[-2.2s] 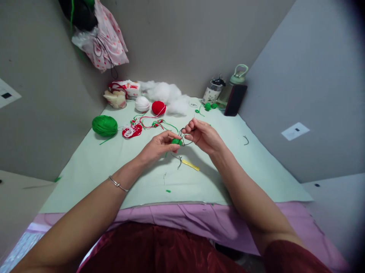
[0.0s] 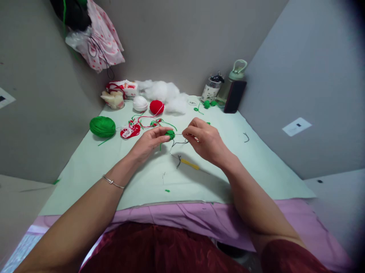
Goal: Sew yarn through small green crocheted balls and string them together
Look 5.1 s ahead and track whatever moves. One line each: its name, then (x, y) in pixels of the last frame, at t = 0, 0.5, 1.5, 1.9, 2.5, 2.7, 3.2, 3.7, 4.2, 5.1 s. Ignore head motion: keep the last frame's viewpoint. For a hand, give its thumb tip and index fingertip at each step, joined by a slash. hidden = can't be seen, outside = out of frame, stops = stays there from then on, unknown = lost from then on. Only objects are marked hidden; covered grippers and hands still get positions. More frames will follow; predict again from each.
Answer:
small green crocheted ball: (171, 134) (171, 135) (172, 136) (172, 137) (174, 137) (175, 138) (175, 135) (172, 135) (176, 142) (168, 154)
black yarn strand: (179, 143) (179, 143) (179, 144) (179, 144) (182, 143) (182, 145) (182, 144) (180, 146) (179, 150) (221, 138)
left hand: (172, 137)/(173, 130) (172, 137)/(173, 130) (171, 135)/(175, 132) (172, 137)/(175, 132) (174, 140)/(177, 131) (175, 141)/(179, 133) (175, 137)/(177, 130) (174, 135)/(175, 132) (180, 146)/(182, 142) (170, 148)/(172, 150)
right hand: (188, 133)/(184, 140) (187, 134)/(184, 142) (189, 134)/(186, 141) (187, 135)/(185, 143) (185, 136)/(180, 136) (185, 137)/(182, 137) (180, 136)/(182, 136) (178, 136)/(177, 130) (179, 133)/(180, 135) (273, 102)/(283, 120)

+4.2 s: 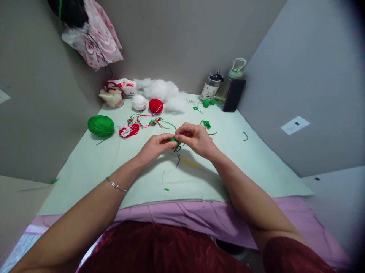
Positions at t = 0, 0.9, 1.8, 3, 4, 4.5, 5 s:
small green crocheted ball: (175, 141) (167, 152) (167, 133) (169, 135) (166, 143) (163, 137) (166, 139)
black yarn strand: (178, 149) (220, 137) (180, 143) (182, 150) (194, 131) (204, 132) (181, 144)
sewing needle: hidden hidden (174, 132) (175, 140) hidden hidden hidden
left hand: (179, 144)/(181, 141) (169, 147)/(171, 149) (166, 133)/(169, 128) (173, 140)/(170, 132) (170, 138)/(170, 141) (166, 130)/(168, 135) (169, 131)/(171, 134)
right hand: (178, 132)/(179, 134) (272, 100)/(281, 118) (178, 134)/(176, 136) (176, 138)/(174, 135) (222, 102)/(229, 114) (225, 102)/(227, 112) (179, 129)/(175, 134)

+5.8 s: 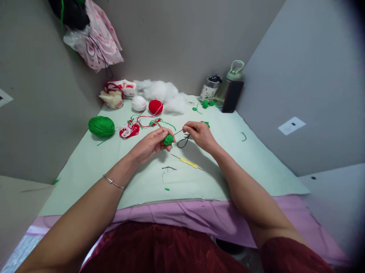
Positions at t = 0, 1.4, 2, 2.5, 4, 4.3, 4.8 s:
small green crocheted ball: (168, 140) (160, 131) (166, 135) (166, 135) (171, 142) (180, 131) (178, 135)
orange thread snips: (198, 137) (198, 137) (192, 136) (180, 130) (201, 136) stops
left hand: (170, 131)/(172, 136) (161, 129)/(163, 122) (167, 137)/(170, 126) (169, 138)/(171, 125) (171, 134)/(174, 128) (172, 133)/(175, 134) (163, 126)/(164, 134)
right hand: (184, 127)/(185, 134) (190, 144)/(190, 148) (198, 134)/(193, 133) (183, 130)/(179, 135) (173, 143)/(168, 139) (178, 135)/(175, 128) (178, 130)/(174, 136)

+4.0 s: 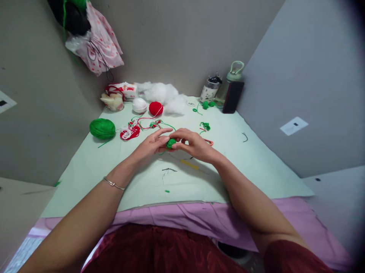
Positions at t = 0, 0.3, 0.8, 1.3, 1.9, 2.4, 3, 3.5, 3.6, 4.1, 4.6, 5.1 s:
small green crocheted ball: (171, 143) (180, 132) (178, 136) (149, 133) stops
black yarn strand: (189, 158) (189, 158) (189, 158) (189, 158) (175, 141) (176, 135) (207, 117) (190, 135) (181, 131) (169, 106) (160, 107) (159, 107)
sewing needle: (193, 157) (193, 157) (193, 157) (193, 157) (194, 144) (195, 131) (272, 101) (212, 110) (181, 128) (180, 127) hidden hidden
left hand: (171, 136)/(175, 130) (172, 135)/(175, 135) (163, 128)/(164, 136) (146, 122)/(151, 122) (166, 143)/(168, 142) (162, 141)/(163, 144) (158, 139)/(163, 137) (171, 142)/(168, 147) (175, 143)/(171, 148) (168, 131)/(166, 140) (159, 123)/(159, 131) (162, 125)/(164, 130)
right hand: (173, 144)/(168, 140) (178, 137)/(175, 130) (178, 131)/(174, 138) (189, 153)/(190, 155) (189, 157)/(188, 161) (198, 126)/(198, 125) (267, 101)/(270, 101) (213, 111)/(213, 112) (185, 124)/(184, 127) (180, 127)/(181, 135) (171, 142)/(167, 145) (169, 146)/(165, 149)

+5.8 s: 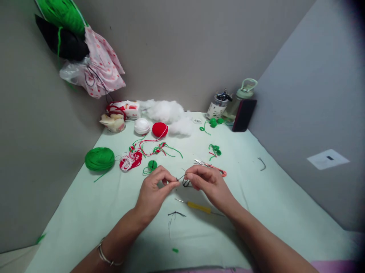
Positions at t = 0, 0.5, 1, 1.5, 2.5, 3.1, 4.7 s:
black yarn strand: (185, 181) (185, 181) (187, 174) (185, 177) (184, 185) (188, 181) (197, 171)
sewing needle: (184, 171) (184, 170) (190, 162) (186, 171) (183, 174) (189, 167) (205, 161)
left hand: (179, 181)/(177, 186) (177, 178)/(169, 182) (167, 169)/(164, 165) (162, 175)/(164, 174) unknown
right hand: (186, 174)/(185, 181) (185, 174)/(184, 181) (192, 166)/(191, 173) (187, 174)/(188, 181) (188, 178)/(182, 183) (193, 169)/(188, 173) (208, 161)/(204, 163)

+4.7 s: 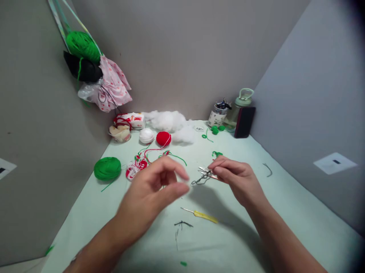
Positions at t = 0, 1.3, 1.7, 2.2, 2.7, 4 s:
black yarn strand: (202, 178) (207, 162) (214, 164) (216, 183) (219, 170) (209, 178)
sewing needle: (209, 168) (280, 148) (299, 149) (236, 129) hidden (224, 162)
left hand: (177, 200)/(178, 181) (150, 169)/(152, 174) (149, 171)/(147, 176) (169, 194)/(170, 195) (172, 207)/(174, 204) (169, 177)/(173, 176)
right hand: (212, 168)/(208, 171) (281, 144)/(285, 145) (302, 148)/(305, 145) (236, 130)/(234, 126) (212, 127)/(224, 126) (225, 162)/(224, 163)

